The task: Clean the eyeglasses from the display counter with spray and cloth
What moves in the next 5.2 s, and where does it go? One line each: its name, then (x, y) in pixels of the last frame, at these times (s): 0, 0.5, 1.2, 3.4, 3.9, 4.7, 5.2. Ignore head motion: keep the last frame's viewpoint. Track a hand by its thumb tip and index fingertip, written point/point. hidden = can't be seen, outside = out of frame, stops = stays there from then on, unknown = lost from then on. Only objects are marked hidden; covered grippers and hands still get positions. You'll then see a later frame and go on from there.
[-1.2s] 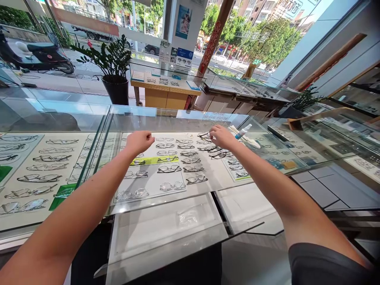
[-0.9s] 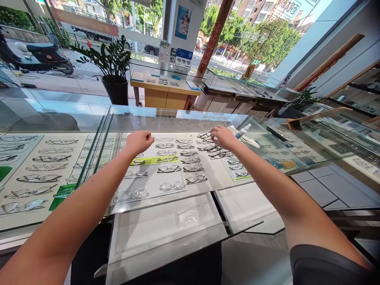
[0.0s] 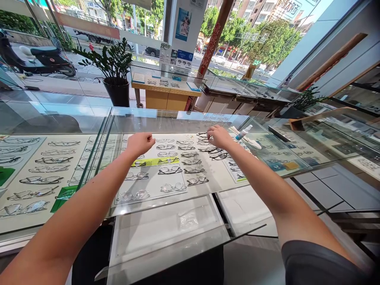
thin dark-framed eyeglasses: hidden hidden hidden hidden hidden (222, 179) (243, 199)
left hand: (153, 141)/(147, 144) (153, 141)/(147, 144) (153, 141)/(147, 144) (151, 140)/(143, 145) (152, 140)/(144, 144) (153, 142)/(147, 145) (155, 143)/(152, 136)
right hand: (210, 139)/(208, 140) (212, 140)/(212, 141) (248, 170)/(254, 170) unknown

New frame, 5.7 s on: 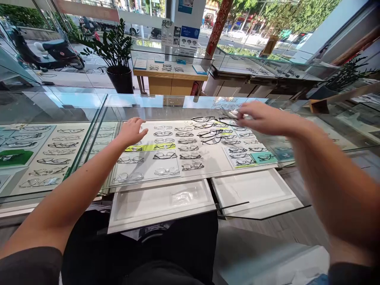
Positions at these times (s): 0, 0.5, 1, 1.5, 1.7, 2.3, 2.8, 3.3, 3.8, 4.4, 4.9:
thin dark-framed eyeglasses: (231, 115) (200, 112) stops
cream cleaning cloth: (250, 124) (250, 124) (250, 124) (250, 124) (251, 125) (231, 130) (171, 127) (172, 118) (179, 143) (179, 166) (174, 166)
left hand: (147, 128)/(145, 122) (146, 132)/(144, 125) (146, 131)/(145, 124) (152, 134)/(151, 125) (166, 149)/(166, 139) (186, 147)/(188, 125) (160, 130)/(163, 129) (147, 116)/(154, 118) (174, 155)/(180, 140) (178, 184)/(190, 163) (203, 204)/(200, 168)
right hand: (235, 122)/(241, 126) (203, 113)/(202, 115) (204, 111)/(202, 111) (251, 126)/(255, 123) (254, 129)/(259, 130) (250, 127)/(251, 125) (181, 131)/(179, 132) (187, 116)/(181, 118) (187, 147)/(177, 145) (198, 174)/(185, 167) (215, 158)/(207, 157)

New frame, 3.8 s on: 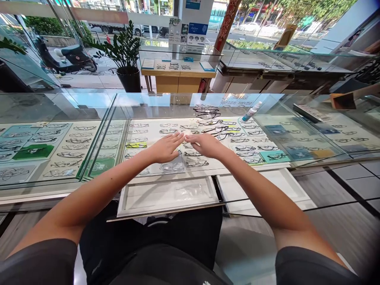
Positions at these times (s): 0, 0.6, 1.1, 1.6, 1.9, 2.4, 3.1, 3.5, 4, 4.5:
cream cleaning cloth: (183, 139) (183, 162) (177, 161) (181, 144) (174, 126) (182, 143) (184, 140) (175, 138) (171, 148) (176, 152)
left hand: (178, 151)/(185, 137) (182, 179)/(194, 160) (206, 200)/(204, 164) (204, 177)/(201, 147) (192, 142)/(185, 125) (200, 170)/(202, 147) (206, 160)/(202, 138) (196, 152)/(191, 132) (190, 170)/(187, 165) (179, 156)/(176, 155)
right hand: (191, 144)/(182, 142) (202, 171)/(188, 163) (219, 154)/(211, 154) (241, 142)/(236, 142) (246, 142)/(241, 145) (247, 140)/(244, 146) (248, 150)/(246, 159) (234, 168)/(248, 181) (216, 182)/(223, 187) (209, 169)/(210, 172)

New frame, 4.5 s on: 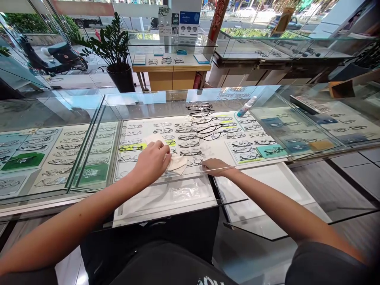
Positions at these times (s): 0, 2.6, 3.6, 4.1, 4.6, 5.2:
cream cleaning cloth: (166, 156) (190, 148) (189, 151) (168, 140) (132, 142) (113, 150)
bunch of dark-framed eyeglasses: (193, 156) hidden hidden (244, 177) (237, 156) (171, 138)
left hand: (172, 158)/(169, 157) (193, 152)/(196, 139) (195, 171)/(196, 151) (173, 141)/(171, 129) (134, 143)/(133, 131) (112, 152)/(113, 137)
right hand: (206, 167)/(206, 171) (195, 162)/(192, 153) unknown

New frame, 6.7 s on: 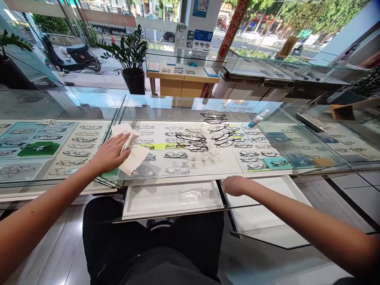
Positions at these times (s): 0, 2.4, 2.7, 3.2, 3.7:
small bunch of dark-framed eyeglasses: hidden hidden (203, 157) (237, 183) hidden
left hand: (130, 149)/(131, 135) (130, 149)/(130, 136) (130, 148)/(130, 135) (136, 157)/(138, 141) (148, 193)/(150, 165)

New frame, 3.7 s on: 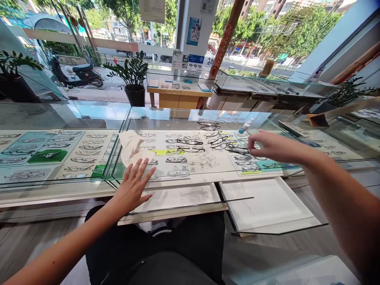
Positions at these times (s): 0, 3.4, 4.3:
hinged glass cabinet door: (286, 210) (278, 174) (262, 171)
left hand: (153, 195)/(155, 167) (117, 155)/(111, 149) (118, 155)/(112, 148)

